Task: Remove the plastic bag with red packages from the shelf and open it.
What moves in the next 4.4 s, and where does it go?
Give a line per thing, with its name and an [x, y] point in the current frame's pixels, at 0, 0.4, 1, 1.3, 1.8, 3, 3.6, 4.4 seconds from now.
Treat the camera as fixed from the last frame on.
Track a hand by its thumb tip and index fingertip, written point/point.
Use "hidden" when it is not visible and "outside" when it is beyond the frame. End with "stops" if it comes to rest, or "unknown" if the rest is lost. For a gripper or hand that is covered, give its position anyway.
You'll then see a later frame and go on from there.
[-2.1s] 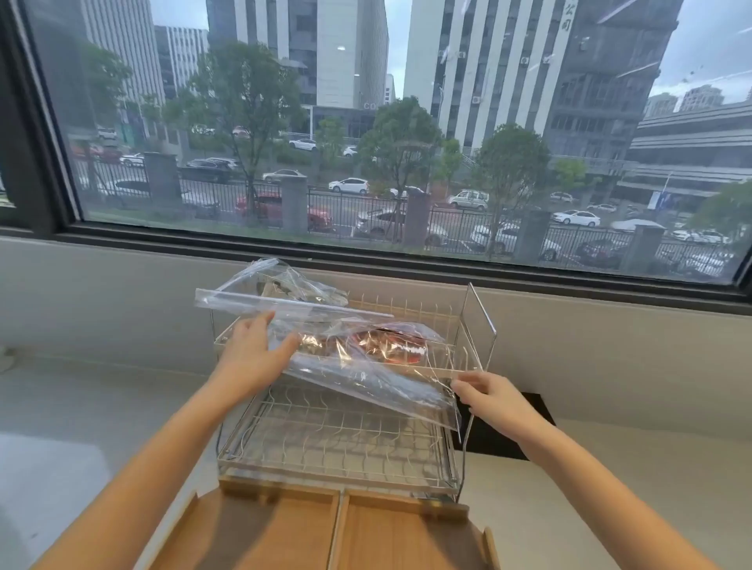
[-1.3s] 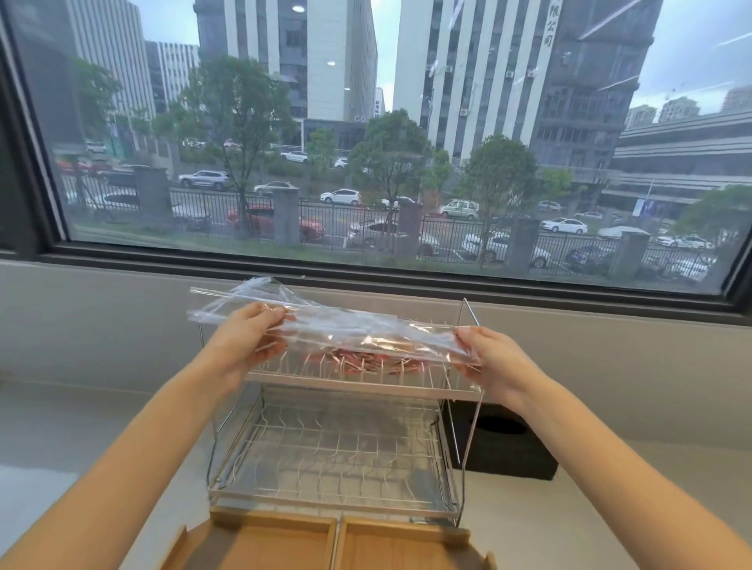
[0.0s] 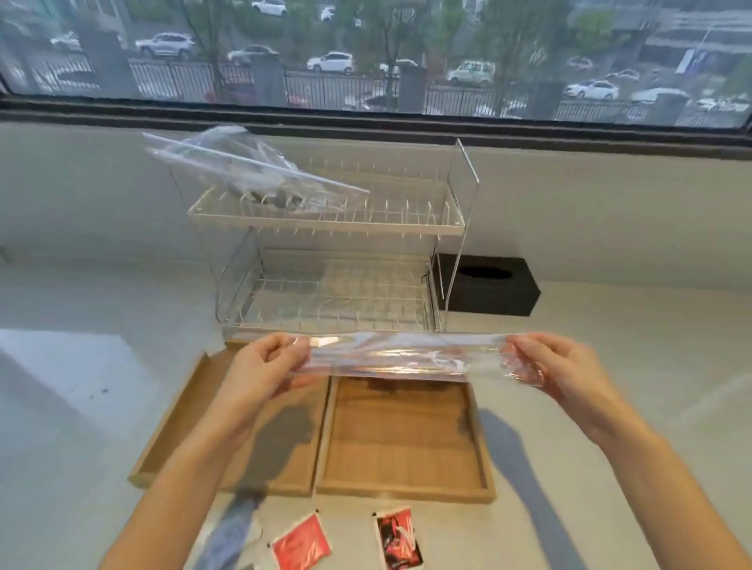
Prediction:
clear zip bag for red packets: [405, 358] [412, 414] [424, 430] [430, 431] [427, 436] [392, 435] [399, 416] [412, 368]
bunch of red packets: [398, 350] [398, 383] [398, 393] [398, 393] [398, 393] [398, 393] [399, 398] [407, 386]
left hand: [309, 353]/[318, 352] [320, 431]/[326, 415] [326, 453]/[337, 441] [312, 426]/[339, 438] [315, 430]/[337, 447] [301, 420]/[319, 431] [305, 410]/[312, 401] [308, 366]/[320, 349]
right hand: [512, 346]/[495, 349] [520, 376]/[521, 353] [319, 425]/[313, 419] [322, 433]/[315, 429] [323, 466]/[318, 464] [441, 450]/[432, 431] [483, 402]/[478, 397] [515, 325]/[513, 326]

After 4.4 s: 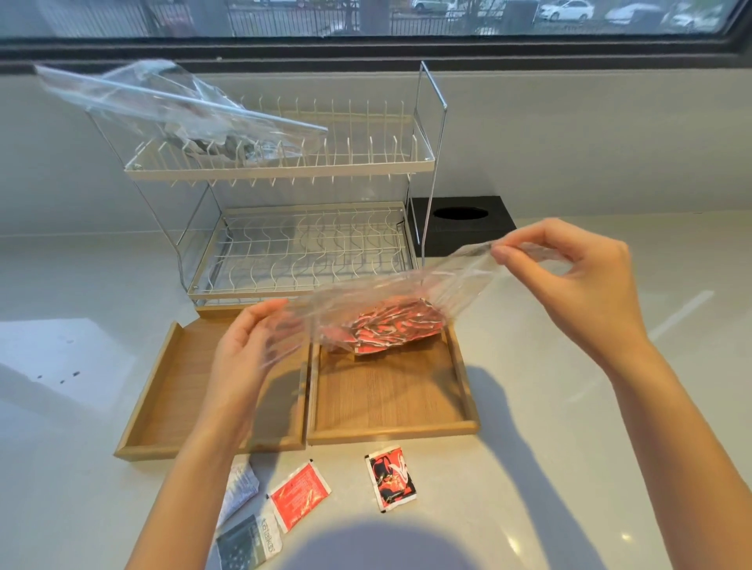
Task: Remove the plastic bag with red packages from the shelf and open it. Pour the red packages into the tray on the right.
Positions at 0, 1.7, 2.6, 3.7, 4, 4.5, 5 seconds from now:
clear zip bag for red packets: [388, 306] [406, 335] [382, 347] [383, 343] [395, 347] [384, 285] [380, 258]
bunch of red packets: [385, 326] [389, 331] [382, 413] [396, 379] [396, 357] [380, 310] [374, 315]
left hand: [280, 316]/[291, 297] [351, 321]/[354, 332] [323, 392]/[305, 382] [329, 403]/[333, 380] [321, 344]/[326, 330] [298, 261]/[303, 249] [288, 202]/[293, 188]
right hand: [491, 249]/[489, 250] [429, 318]/[423, 313] [440, 353]/[446, 345] [476, 390]/[456, 366] [479, 328]/[469, 318] [477, 231]/[468, 225] [491, 178]/[479, 175]

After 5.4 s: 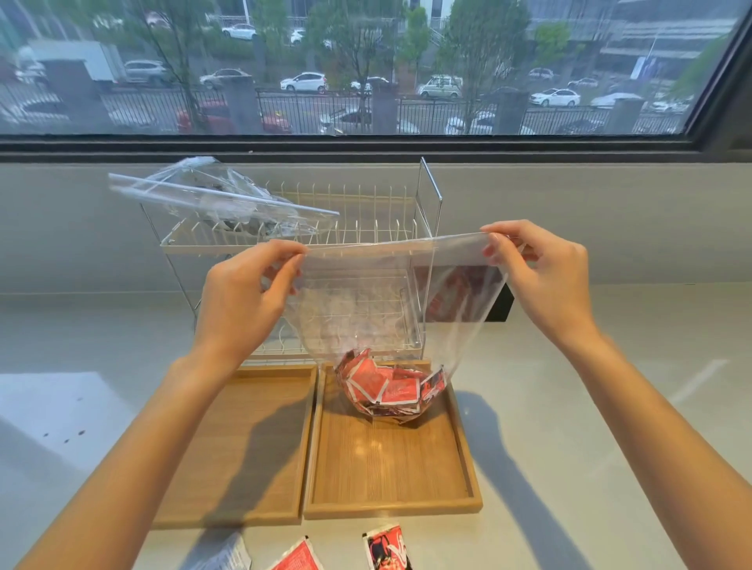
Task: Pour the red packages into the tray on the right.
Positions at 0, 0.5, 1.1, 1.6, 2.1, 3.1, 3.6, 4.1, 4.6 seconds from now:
clear zip bag for red packets: [390, 317] [388, 310] [375, 253] [360, 368] [361, 410] [359, 414] [359, 408] [390, 408] [476, 404]
bunch of red packets: [390, 388] [389, 406] stops
left hand: [299, 255]/[305, 244] [292, 220]/[296, 211] [267, 215]/[269, 185] [282, 424]/[297, 406] [311, 515]/[316, 478] [283, 391]/[275, 375] [274, 395]/[279, 372] [291, 384]/[304, 384] [373, 342]/[383, 337]
right hand: [495, 231]/[482, 229] [506, 196]/[490, 189] [499, 166]/[480, 168] [461, 399]/[445, 399] [452, 465]/[443, 466] [426, 368]/[431, 357] [446, 369]/[442, 353] [480, 358]/[474, 360] [553, 324]/[562, 322]

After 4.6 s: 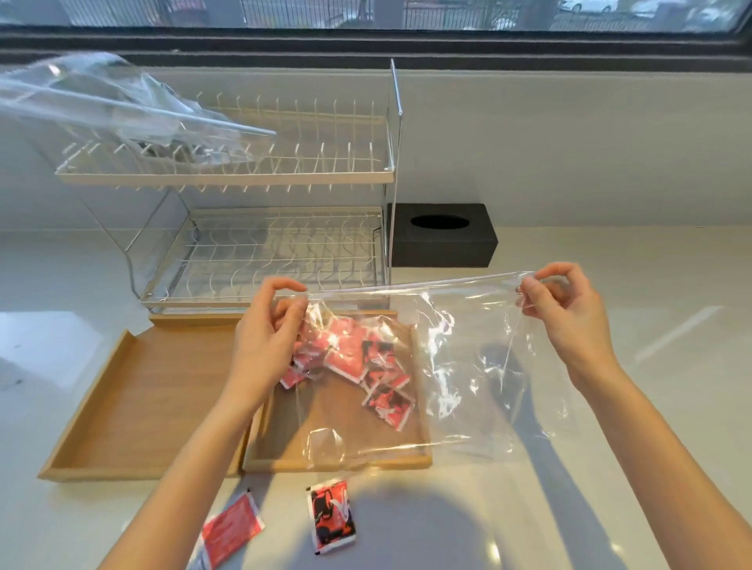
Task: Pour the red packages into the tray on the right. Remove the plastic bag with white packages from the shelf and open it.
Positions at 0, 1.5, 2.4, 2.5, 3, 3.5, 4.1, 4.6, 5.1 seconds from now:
clear zip bag for red packets: [423, 370] [471, 313] [464, 302] stops
clear zip bag for white packets: [135, 112] [135, 112] [135, 112] [135, 112] [135, 112] [135, 112] [157, 120] [148, 81] outside
bunch of white and grey packets: [165, 145] [165, 145] [165, 145] [165, 145] [165, 145] [165, 145] [165, 145] [149, 123] [160, 73]
left hand: [310, 297]/[317, 291] [464, 300]/[441, 280] [432, 301]/[414, 261] [418, 307]/[399, 264] [312, 327]/[290, 275] [188, 234]/[161, 187] [105, 148]/[89, 79] outside outside
right hand: [528, 277]/[537, 275] [479, 300]/[478, 279] [456, 307]/[459, 262] [442, 313]/[447, 265] [344, 339]/[352, 282] [270, 253]/[278, 199] [226, 134]/[226, 107] outside/[204, 3] outside

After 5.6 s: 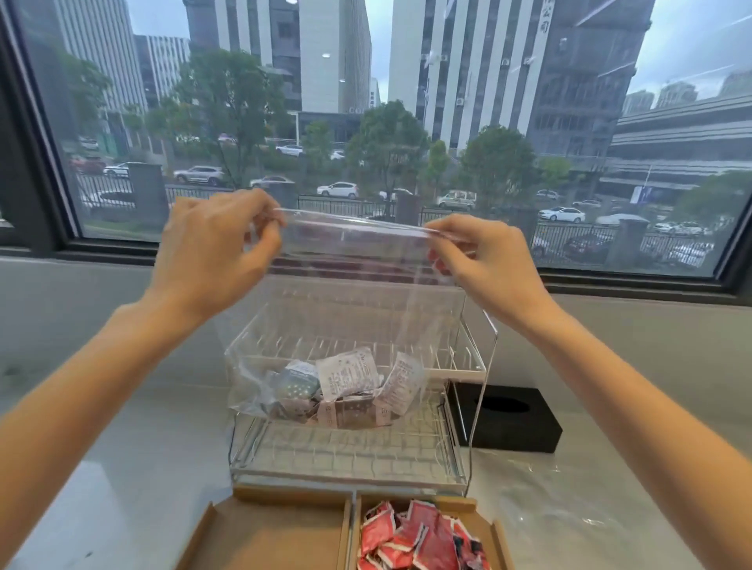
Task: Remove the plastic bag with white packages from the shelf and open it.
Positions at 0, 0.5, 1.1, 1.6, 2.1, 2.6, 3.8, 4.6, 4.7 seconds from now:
clear zip bag for white packets: [347, 323] [307, 517] [295, 534] [295, 546] [299, 566] [306, 569] [305, 543] [316, 527] [320, 523]
bunch of white and grey packets: [343, 391] outside outside outside outside outside outside outside outside
left hand: [274, 227]/[275, 229] [253, 444]/[242, 447] [195, 485]/[198, 430] [225, 494]/[227, 491] [265, 505]/[269, 492] [276, 512]/[269, 503] [254, 505]/[254, 503] [236, 488]/[236, 489] [224, 483]/[223, 486]
right hand: [427, 243]/[415, 237] [398, 442]/[393, 438] [403, 461]/[396, 460] [387, 414]/[377, 421] [268, 518]/[263, 552] [283, 543]/[282, 569] [348, 479]/[330, 513] [374, 436]/[366, 430] [382, 460]/[378, 434]

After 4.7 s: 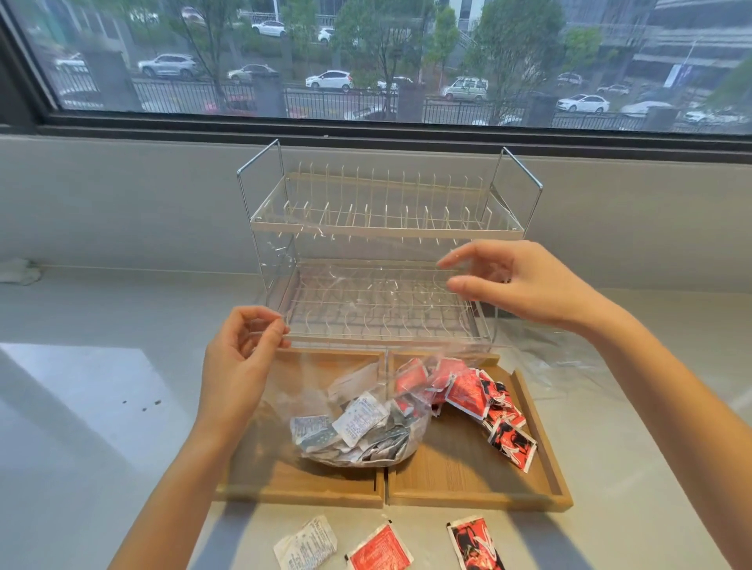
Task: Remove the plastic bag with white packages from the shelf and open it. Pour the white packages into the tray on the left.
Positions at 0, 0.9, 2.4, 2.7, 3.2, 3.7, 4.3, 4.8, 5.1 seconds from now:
clear zip bag for white packets: [370, 358] [363, 318] [341, 371] [334, 379] [325, 403] [322, 400] [315, 376] [310, 349] [306, 326]
bunch of white and grey packets: [356, 430] [356, 420] [355, 436] [343, 437] [329, 458] [327, 454] [315, 387] [309, 377] [313, 367]
left hand: [282, 319]/[283, 318] [256, 281]/[265, 290] [321, 433]/[300, 415] [291, 412]/[283, 422] [297, 494]/[257, 426] [264, 501]/[273, 447] [248, 369]/[257, 356] [232, 314]/[238, 307] [220, 280]/[226, 281]
right hand: [445, 281]/[432, 268] [469, 195]/[461, 196] [393, 467]/[396, 411] [391, 430]/[406, 402] [374, 483]/[388, 406] [384, 467]/[363, 430] [381, 346]/[378, 345] [380, 290]/[377, 294] [377, 250]/[374, 255]

